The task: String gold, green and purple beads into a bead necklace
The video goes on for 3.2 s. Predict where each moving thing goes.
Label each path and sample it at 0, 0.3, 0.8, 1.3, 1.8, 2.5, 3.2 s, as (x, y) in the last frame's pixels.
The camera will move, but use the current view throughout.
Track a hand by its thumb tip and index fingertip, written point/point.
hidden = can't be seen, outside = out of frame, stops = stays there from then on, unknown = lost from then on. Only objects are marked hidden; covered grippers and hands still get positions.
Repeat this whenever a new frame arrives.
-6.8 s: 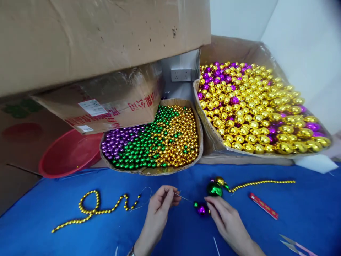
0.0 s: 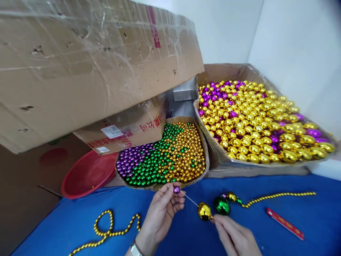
long beading needle: (192, 201) (193, 205) (194, 209) (192, 208) hidden hidden (256, 200)
large gold bead: (204, 211) (206, 215) (207, 219) (204, 224) (210, 221) (221, 217) (222, 216)
small purple bead: (177, 190) (179, 196) (178, 199) (198, 216) hidden hidden (229, 214)
left hand: (174, 186)/(179, 185) (176, 191)/(182, 190) (176, 193)/(183, 194) (193, 211)/(193, 214) (198, 215)/(203, 215) (227, 222)/(230, 210) (226, 226)/(230, 206)
right hand: (219, 228)/(212, 222) (221, 231)/(213, 223) (223, 235)/(214, 228) (216, 236)/(210, 233) (223, 227)/(214, 211) (230, 219)/(221, 216) (251, 211)/(240, 206)

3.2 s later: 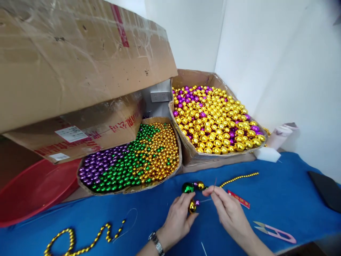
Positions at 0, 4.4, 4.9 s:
gold necklace strand with large colored beads: (200, 186) (193, 194) (193, 194)
long beading needle: (215, 185) hidden (164, 231)
large gold bead: (192, 206) (161, 213) (161, 213)
small purple bead: (197, 203) (172, 215) (172, 215)
large green bead: hidden (132, 243) (118, 240)
left hand: (195, 214)/(198, 195) (134, 251)/(129, 225) (126, 247)/(121, 217)

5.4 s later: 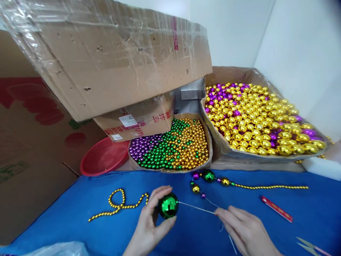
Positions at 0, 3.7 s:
long beading needle: (197, 208) (205, 178)
large green bead: (168, 206) (217, 189)
left hand: (174, 216)/(172, 191) (190, 155)/(193, 153)
right hand: (226, 219)/(216, 214) (230, 203)/(226, 209)

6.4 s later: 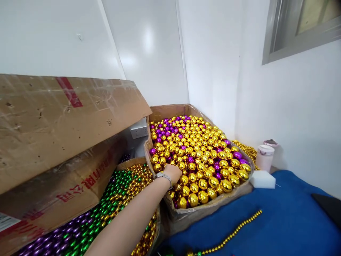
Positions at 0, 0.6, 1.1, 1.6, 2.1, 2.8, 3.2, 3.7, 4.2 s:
large purple bead: hidden (143, 228) outside outside outside outside outside outside outside
left hand: (182, 178)/(180, 175) (138, 224)/(144, 213) outside outside outside outside outside outside outside

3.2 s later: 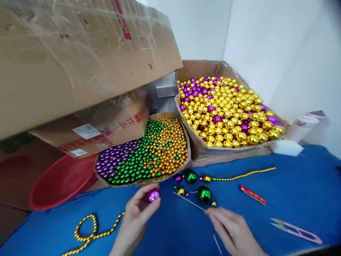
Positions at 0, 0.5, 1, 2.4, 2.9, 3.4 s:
long beading needle: (190, 202) (186, 207) (187, 210) hidden (181, 189) (181, 194)
large purple bead: (153, 196) (163, 203) (168, 207) hidden (193, 199) (192, 201)
small green bead: hidden hidden hidden hidden (163, 172) (165, 180)
left hand: (158, 198)/(156, 186) (170, 209)/(168, 191) (176, 216)/(173, 197) (163, 161)/(162, 162) (161, 171)/(165, 167) (164, 181)/(164, 178)

